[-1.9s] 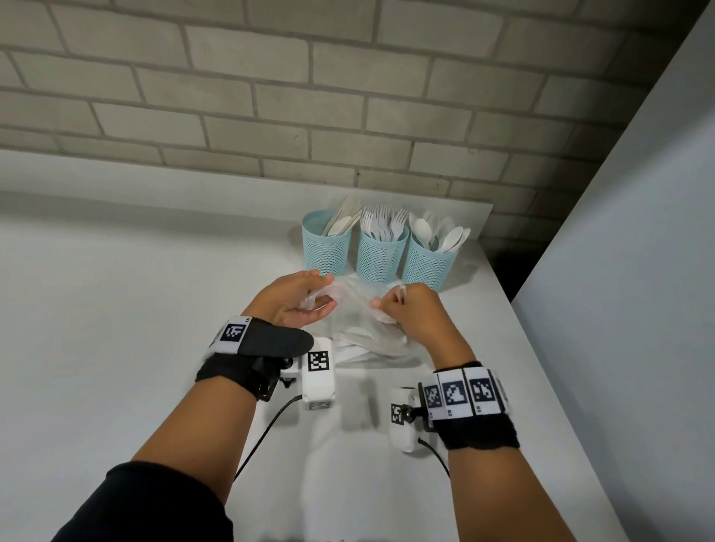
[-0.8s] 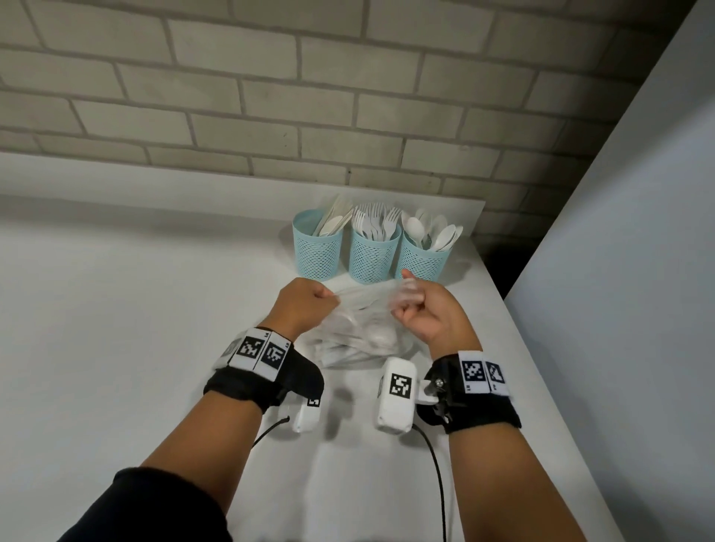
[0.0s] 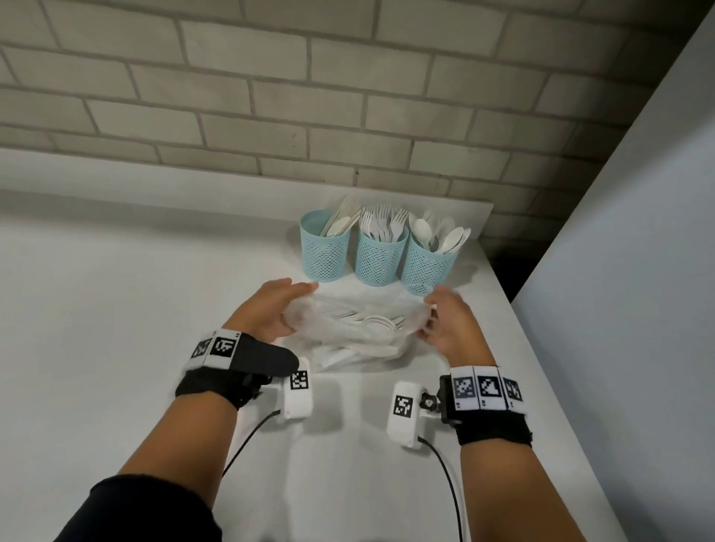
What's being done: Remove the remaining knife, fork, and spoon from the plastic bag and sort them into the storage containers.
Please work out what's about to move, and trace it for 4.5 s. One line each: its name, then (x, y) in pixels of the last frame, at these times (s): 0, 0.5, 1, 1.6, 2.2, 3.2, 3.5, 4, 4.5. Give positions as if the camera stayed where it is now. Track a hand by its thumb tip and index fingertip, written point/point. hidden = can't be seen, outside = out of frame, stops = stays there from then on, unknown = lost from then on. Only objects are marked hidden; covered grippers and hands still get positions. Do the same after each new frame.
clear plastic bag of cutlery: (357, 330) (356, 334) (360, 327) (361, 326) (364, 325) (368, 335) (372, 332) (375, 335) (379, 340)
left hand: (318, 284)/(310, 289) (319, 312)/(315, 293) (320, 302)/(321, 304) (330, 321)/(326, 308) (310, 313)/(311, 314) (354, 305)/(371, 297) (348, 308)/(351, 314) (372, 329)/(356, 314) (379, 330)/(370, 309)
right hand: (424, 301)/(417, 292) (395, 307)/(394, 307) (404, 328)/(407, 316) (393, 308)/(402, 306) (403, 304)/(405, 305) (387, 317)/(385, 311) (382, 321)/(381, 307) (413, 309)/(404, 297) (411, 305)/(415, 297)

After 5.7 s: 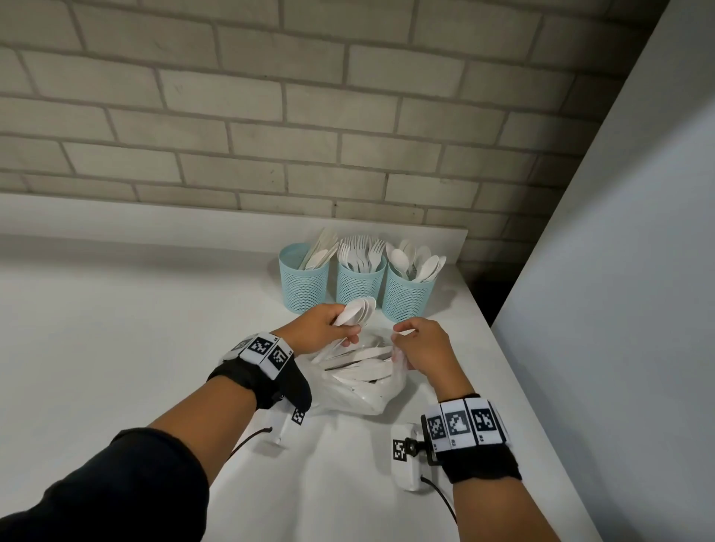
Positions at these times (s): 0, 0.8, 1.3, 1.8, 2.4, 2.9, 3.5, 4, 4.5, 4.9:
bunch of white plastic spoons: (349, 318) (357, 334) (363, 352) (346, 311) (335, 308) (326, 311) (276, 294) (279, 291) (314, 303) (322, 296)
white plastic knife: hidden hidden hidden (372, 306) (370, 307) (368, 312) (320, 225) hidden hidden hidden
white plastic fork: hidden hidden hidden hidden (353, 309) (346, 314) (289, 294) (302, 292) (355, 294) (380, 243)
left hand: (359, 329)/(360, 329) (358, 341)/(347, 333) (356, 360)/(349, 350) (357, 316)/(362, 323) (362, 294)/(373, 294) (347, 294)/(359, 294) (292, 281)/(302, 276) (303, 276)/(308, 269) (331, 292)/(338, 289) (336, 290)/(345, 277)
right hand: (392, 334)/(391, 329) (391, 336)/(391, 328) (390, 336)/(389, 328) (373, 320)/(372, 303) (366, 280)/(360, 285) (360, 282)/(352, 285) (324, 202)/(319, 208) (294, 242)/(305, 234) (355, 260)/(369, 246) (382, 222)/(394, 208)

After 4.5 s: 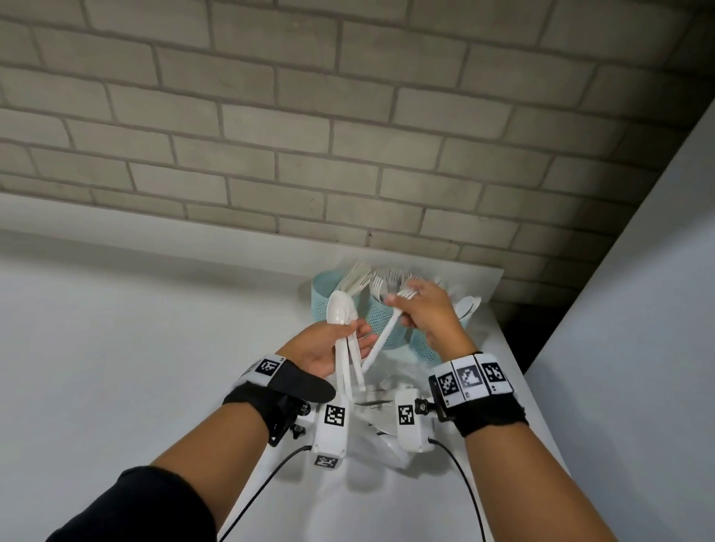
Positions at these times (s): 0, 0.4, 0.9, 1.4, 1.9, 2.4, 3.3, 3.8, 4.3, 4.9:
clear plastic bag of cutlery: (378, 425) (378, 425) (378, 425) (378, 425) (378, 425) (378, 425) (378, 425) (387, 413) (386, 412) (388, 418)
bunch of white plastic spoons: (344, 335) (352, 329) (345, 330) (355, 341) (367, 349) (384, 313) (420, 328) (471, 283) (446, 299) hidden
white plastic fork: (385, 330) (415, 280) hidden hidden hidden hidden hidden hidden hidden hidden
left hand: (361, 325)/(369, 324) (367, 325)/(377, 311) (365, 318)/(375, 310) (377, 337)/(388, 332) (390, 353)/(401, 346) (364, 310)/(390, 338) (384, 326)/(393, 359) (375, 392)/(373, 377) (390, 412)/(376, 385) (382, 406)/(376, 386)
right hand: (388, 295)/(403, 282) (418, 259)/(432, 245) (361, 280)/(370, 275) (368, 307)/(367, 289) (349, 326)/(353, 307) (400, 285)/(401, 273) (425, 292)/(430, 303) (462, 257)/(470, 262) (432, 287)/(439, 286) (400, 397)/(385, 377)

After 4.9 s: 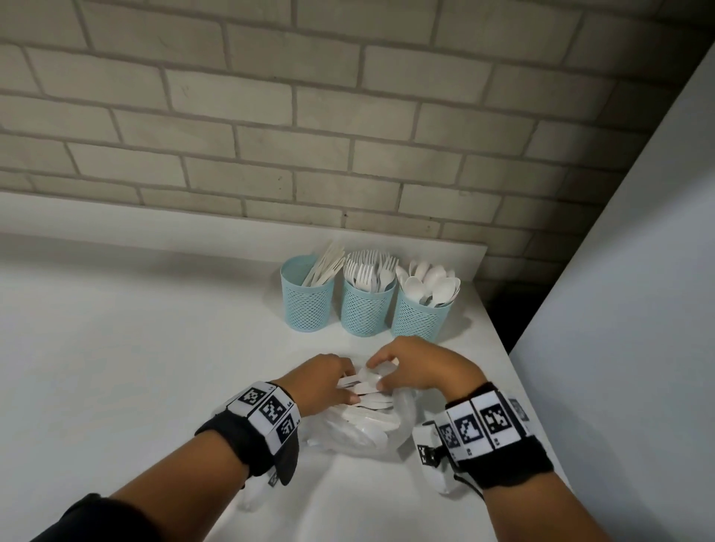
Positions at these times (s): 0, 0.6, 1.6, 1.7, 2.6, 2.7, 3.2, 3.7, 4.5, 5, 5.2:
white plastic fork: hidden hidden (363, 318) (360, 322) (387, 258) (382, 264) hidden hidden hidden hidden hidden
white plastic knife: hidden hidden (353, 335) (346, 345) (336, 338) (335, 336) (330, 329) (342, 229) hidden hidden hidden
white plastic spoon: hidden hidden hidden hidden (348, 313) (347, 312) (341, 324) (320, 306) (364, 276) (435, 288) (427, 285)
left hand: (359, 398)/(354, 377) (355, 392)/(352, 368) (366, 313)/(379, 326) (361, 320)/(377, 330) (347, 321)/(357, 320) (345, 319)/(356, 319) (341, 299)/(353, 304) (322, 305)/(329, 295) (353, 302)/(361, 302) (364, 399)/(354, 371) (364, 391)/(344, 385)
right hand: (377, 388)/(362, 367) (412, 363)/(394, 347) (364, 299)/(369, 281) (357, 311)/(370, 286) (395, 245)/(402, 221) (381, 264)/(379, 246) (327, 270)/(328, 243) (378, 180)/(368, 167) (371, 244)/(370, 225) (445, 277)/(448, 277) (423, 274)/(431, 256)

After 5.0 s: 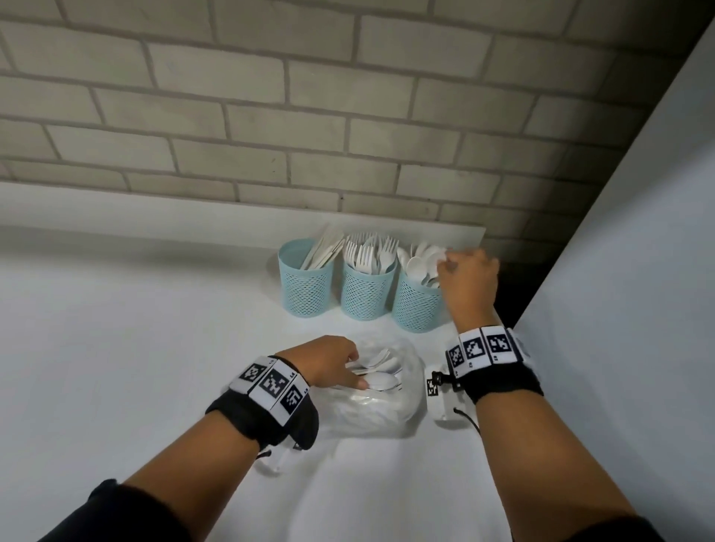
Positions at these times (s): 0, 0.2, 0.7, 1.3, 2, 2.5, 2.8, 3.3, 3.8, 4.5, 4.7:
white plastic spoon: hidden hidden hidden hidden (371, 353) (356, 325) (359, 327) (465, 240) (440, 265) hidden hidden
bunch of white plastic forks: hidden hidden hidden (362, 363) (348, 354) (336, 331) (340, 322) (335, 309) (346, 303) (348, 318) (383, 277)
left hand: (368, 381)/(356, 354) (368, 374)/(347, 368) (356, 361)/(352, 361) (371, 399)/(360, 375) (357, 369)/(340, 367) (358, 345)/(358, 332) (353, 322)/(364, 320) (350, 286)/(361, 289) (346, 286)/(366, 284) (358, 305)/(374, 308) (364, 319)/(372, 325)
right hand: (446, 256)/(449, 257) (425, 254)/(432, 236) (394, 365)/(380, 348) (384, 363)/(387, 345) (410, 335)/(403, 322) (385, 292)/(374, 294) (373, 297)/(374, 290) (492, 216)/(513, 196) (441, 257)/(445, 240) (342, 286)/(340, 264) (392, 237)/(398, 223)

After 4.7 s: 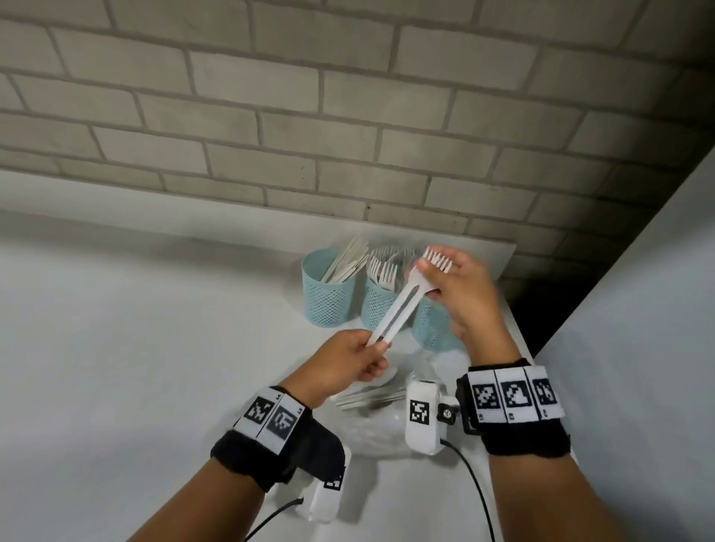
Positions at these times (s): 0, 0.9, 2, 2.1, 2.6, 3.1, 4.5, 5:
bunch of white plastic forks: (407, 300) (384, 276) hidden hidden hidden hidden hidden hidden
bunch of white plastic knives: hidden hidden (386, 385) (386, 382) (389, 355) (388, 353) (337, 265) hidden
white plastic knife: hidden hidden hidden hidden (364, 342) (357, 343) (298, 296) (324, 281)
pair of white plastic spoons: hidden hidden (376, 372) (376, 369) (381, 343) (376, 332) (289, 289) (305, 277)
left hand: (384, 341)/(392, 347) (370, 408)/(361, 378) (372, 403)/(362, 399) (372, 404)/(370, 400) (387, 365)/(395, 360) (383, 348)/(396, 346) (298, 275)/(310, 284) (321, 261)/(335, 271)
right hand: (418, 260)/(425, 246) (398, 273)/(390, 269) (413, 386)/(406, 363) (409, 386)/(408, 359) (394, 341)/(400, 318) (393, 323)/(406, 293) (352, 240)/(343, 240) (326, 243)/(323, 230)

